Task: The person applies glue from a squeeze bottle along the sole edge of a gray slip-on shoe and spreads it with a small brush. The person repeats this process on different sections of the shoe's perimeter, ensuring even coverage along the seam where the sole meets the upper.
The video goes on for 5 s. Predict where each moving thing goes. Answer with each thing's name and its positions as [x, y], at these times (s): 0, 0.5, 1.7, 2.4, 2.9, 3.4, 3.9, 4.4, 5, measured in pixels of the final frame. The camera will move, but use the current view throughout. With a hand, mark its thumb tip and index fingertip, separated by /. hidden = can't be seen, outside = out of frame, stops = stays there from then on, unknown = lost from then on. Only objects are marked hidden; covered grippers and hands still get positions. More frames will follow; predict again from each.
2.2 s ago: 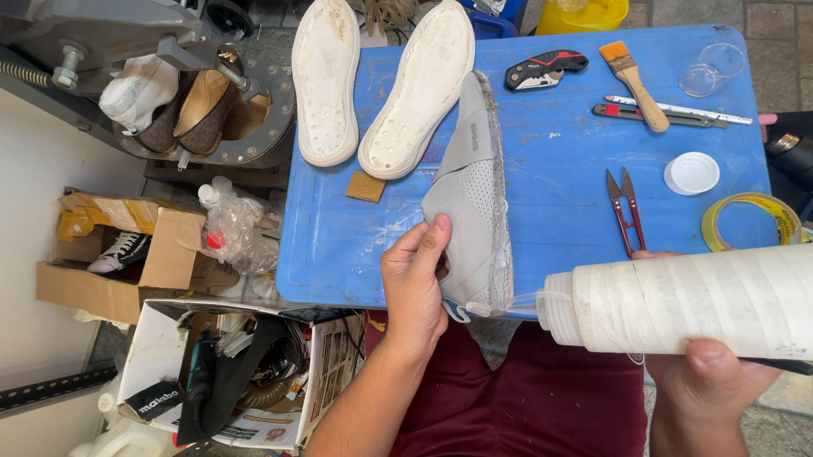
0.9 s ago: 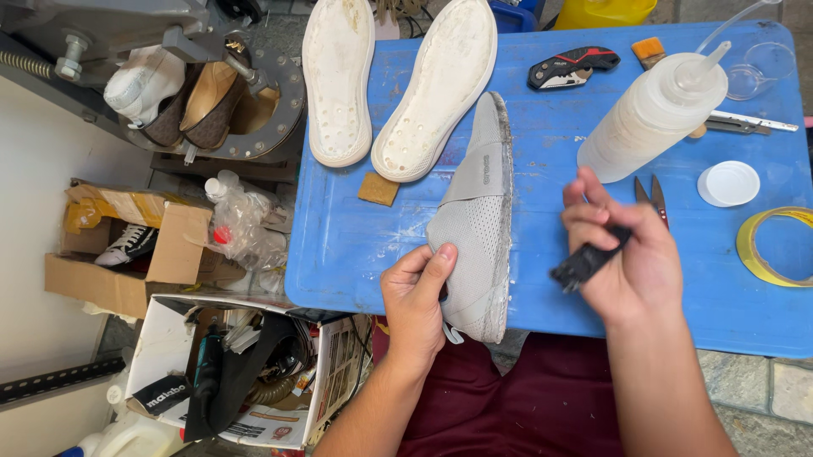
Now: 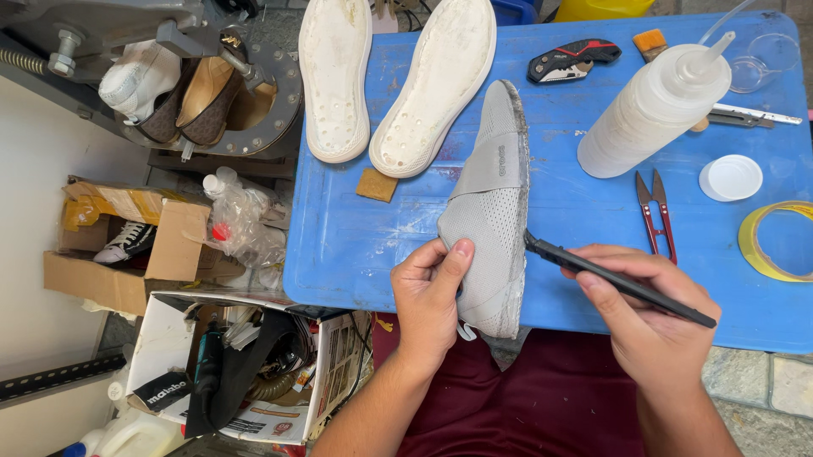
gray slip-on shoe: [490, 209] [499, 212] [497, 211] [497, 208] [493, 201] [493, 196] [497, 193] [496, 187] [495, 180]
small black brush: [619, 281] [644, 265] [635, 276] [635, 290] [634, 295] [632, 302] [638, 305] [638, 311] [662, 314]
left hand: [463, 247]/[474, 245] [471, 250]/[481, 252] [468, 248]/[476, 247] [470, 241]/[480, 244] [472, 238]/[481, 245] [474, 234]/[482, 237] [479, 233]/[486, 231] [480, 226]/[488, 230] [481, 221]/[487, 223]
right hand: [588, 277]/[597, 265] [606, 262]/[609, 252] [599, 282]/[599, 265] [596, 295]/[597, 277] [594, 301]/[595, 281] [591, 305]/[593, 288] [599, 306]/[600, 288] [600, 309]/[598, 293] [618, 310]/[619, 296]

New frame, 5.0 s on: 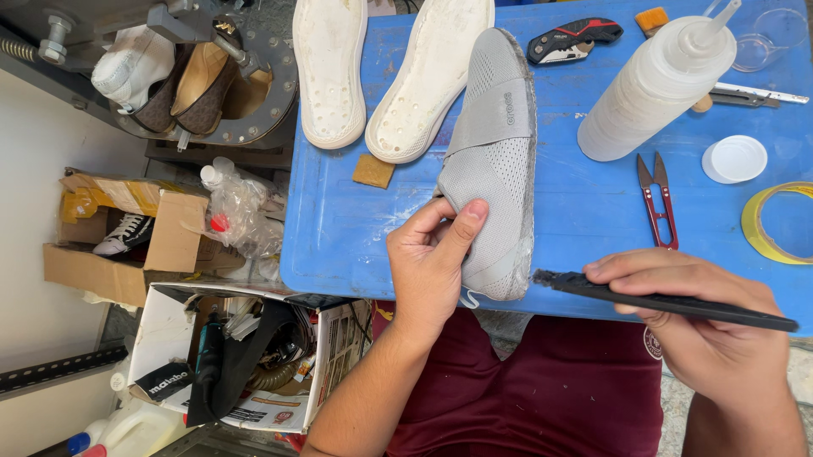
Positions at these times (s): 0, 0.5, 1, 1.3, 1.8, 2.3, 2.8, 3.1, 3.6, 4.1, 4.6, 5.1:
gray slip-on shoe: [493, 166] [502, 158] [507, 153] [507, 150] [517, 140] [521, 141] [521, 138] [521, 139] [535, 144] [549, 156] [569, 176] [560, 183]
small black brush: [664, 302] [659, 295] [660, 302] [664, 301] [690, 295] [699, 296] [702, 298] [701, 303] [718, 304] [752, 334] [782, 336] [779, 338]
left hand: [478, 209]/[485, 211] [490, 205]/[495, 205] [496, 200]/[499, 202] [495, 194]/[500, 200] [504, 179]/[509, 189] [502, 169]/[514, 171] [503, 164]/[513, 174] [502, 159]/[513, 168] [543, 198]/[527, 131] [560, 216]/[540, 134] [582, 302]/[543, 135] [578, 306]/[538, 153]
right hand: [619, 298]/[619, 285] [616, 284]/[617, 273] [615, 291]/[616, 277] [619, 290]/[620, 276] [638, 282]/[642, 271] [651, 283]/[657, 273] [653, 286]/[659, 273] [653, 290]/[658, 281] [682, 292]/[691, 283] [701, 310]/[710, 304] [748, 323]/[750, 314] [736, 326]/[739, 314]

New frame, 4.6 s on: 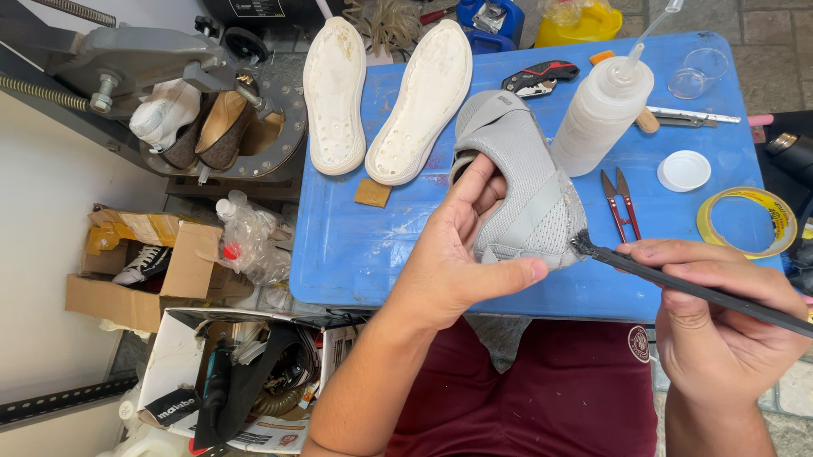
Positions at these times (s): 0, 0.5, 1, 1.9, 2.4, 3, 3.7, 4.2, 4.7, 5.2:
gray slip-on shoe: [521, 175] [510, 178] [503, 213] [512, 241] [508, 244] [496, 245] [496, 251] [481, 254] stops
small black brush: [696, 289] [695, 292] [698, 292] [690, 265] [689, 265] [682, 270] [684, 259] [679, 272] [665, 281] [649, 294]
left hand: [536, 273]/[502, 147] [531, 275]/[493, 158] [540, 268]/[519, 182] [546, 232]/[541, 183] [543, 210]/[535, 175] [538, 195]/[527, 163] [528, 220]/[527, 154] [526, 207]/[522, 160] [521, 199]/[521, 153] [513, 192]/[517, 155]
right hand: [669, 282]/[673, 276] [661, 285]/[666, 277] [662, 281]/[667, 276] [666, 259]/[664, 245] [656, 257]/[656, 247] [643, 259]/[650, 246] [656, 252]/[656, 245] [634, 257]/[641, 244] [621, 262]/[633, 255] [605, 265]/[621, 258]

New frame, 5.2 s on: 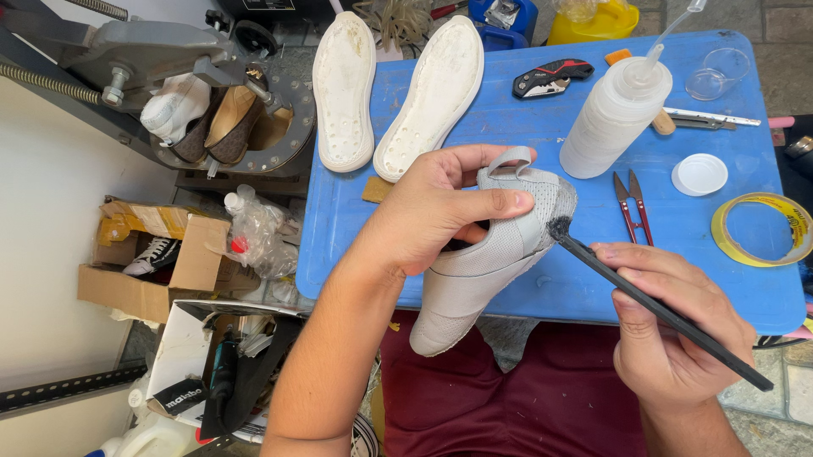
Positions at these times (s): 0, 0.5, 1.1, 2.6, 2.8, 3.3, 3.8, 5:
gray slip-on shoe: [493, 256] [492, 259] [491, 261] [477, 249] [487, 249] [517, 204] [465, 233] [457, 267]
white glue squeeze bottle: [614, 118] [614, 118] [614, 118] [614, 118] [614, 118] [614, 118] [614, 118] [642, 138]
small black brush: [662, 308] [656, 321] [636, 341] [573, 262] [578, 269] [600, 257] [600, 240] [637, 198]
left hand: [524, 199]/[529, 161] [522, 201]/[532, 164] [520, 201]/[535, 164] [485, 190]/[467, 156] [498, 196]/[463, 154] [519, 230]/[473, 249] [466, 244]/[464, 183] [456, 219]/[459, 174]
right hand: [617, 276]/[633, 270] [611, 287]/[633, 278] [593, 303]/[618, 295] [501, 291]/[550, 262] [505, 289]/[558, 274] [523, 268]/[576, 269] [560, 243]/[579, 250] [688, 155]/[625, 155]

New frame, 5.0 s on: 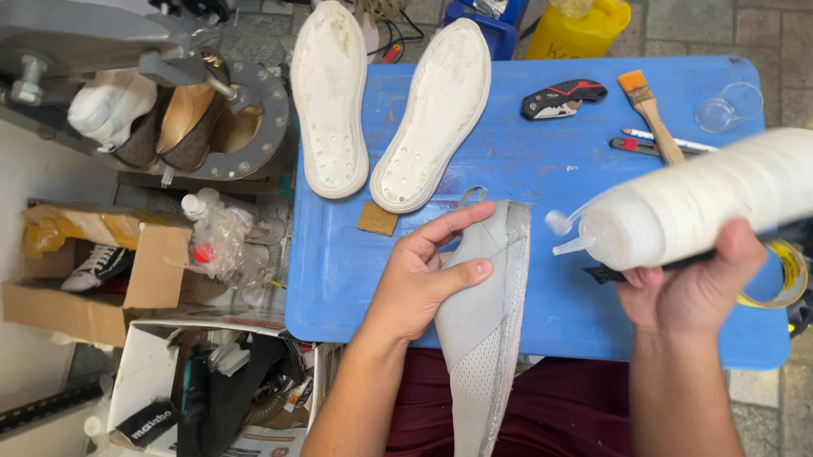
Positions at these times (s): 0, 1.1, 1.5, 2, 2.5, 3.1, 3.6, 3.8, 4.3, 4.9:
white glue squeeze bottle: [705, 201] [703, 239] [692, 257] [686, 268] [686, 286] [683, 298] [675, 295] [654, 248] [640, 157] [650, 161]
small black brush: [686, 260] [720, 294] [747, 312] [745, 323] [742, 339] [733, 352] [715, 343] [648, 299] [613, 223] [620, 270]
left hand: [488, 269]/[490, 211] [502, 279]/[502, 218] [499, 277]/[500, 217] [497, 272]/[497, 212] [497, 267]/[498, 208] [495, 259]/[495, 200] [485, 250]/[483, 192] [483, 252]/[482, 194] [489, 262]/[491, 205] [497, 263]/[498, 207]
right hand: [755, 228]/[674, 209] [713, 268]/[716, 228] [699, 286]/[697, 241] [691, 300]/[695, 247] [681, 318]/[691, 249] [671, 332]/[668, 270] [677, 332]/[645, 263] [705, 260]/[626, 245] [678, 162]/[600, 160] [657, 239]/[632, 250]

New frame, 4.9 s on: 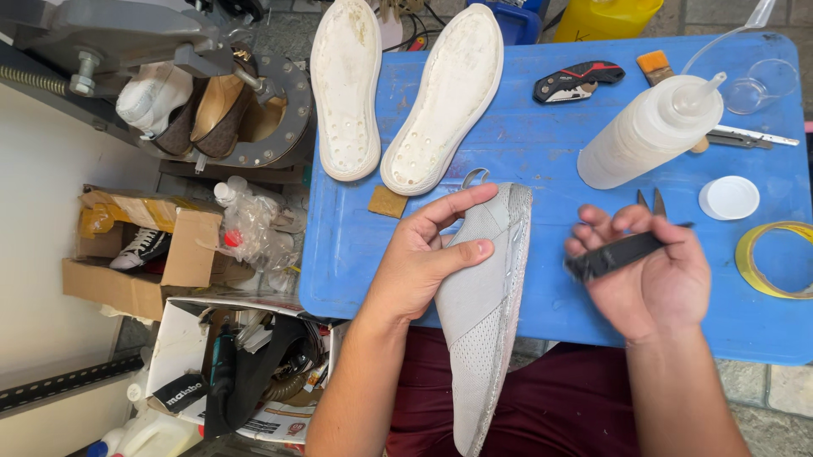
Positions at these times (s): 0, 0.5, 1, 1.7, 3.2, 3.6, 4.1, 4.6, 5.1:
small black brush: [622, 253] [651, 256] [629, 268] [628, 274] [624, 276] [623, 279] [618, 288] stops
left hand: [491, 250]/[492, 192] [503, 257]/[504, 198] [504, 255]/[503, 196] [507, 258]/[506, 198] [501, 248]/[497, 188] [498, 245]/[497, 186] [498, 243]/[494, 184] [499, 240]/[495, 181] [497, 236]/[494, 177]
right hand: [660, 219]/[634, 232] [626, 254]/[640, 235] [604, 266]/[613, 250] [605, 269]/[610, 253] [599, 280]/[602, 259] [599, 285]/[599, 264] [595, 294]/[593, 275] [602, 293]/[597, 274] [603, 299]/[597, 282]

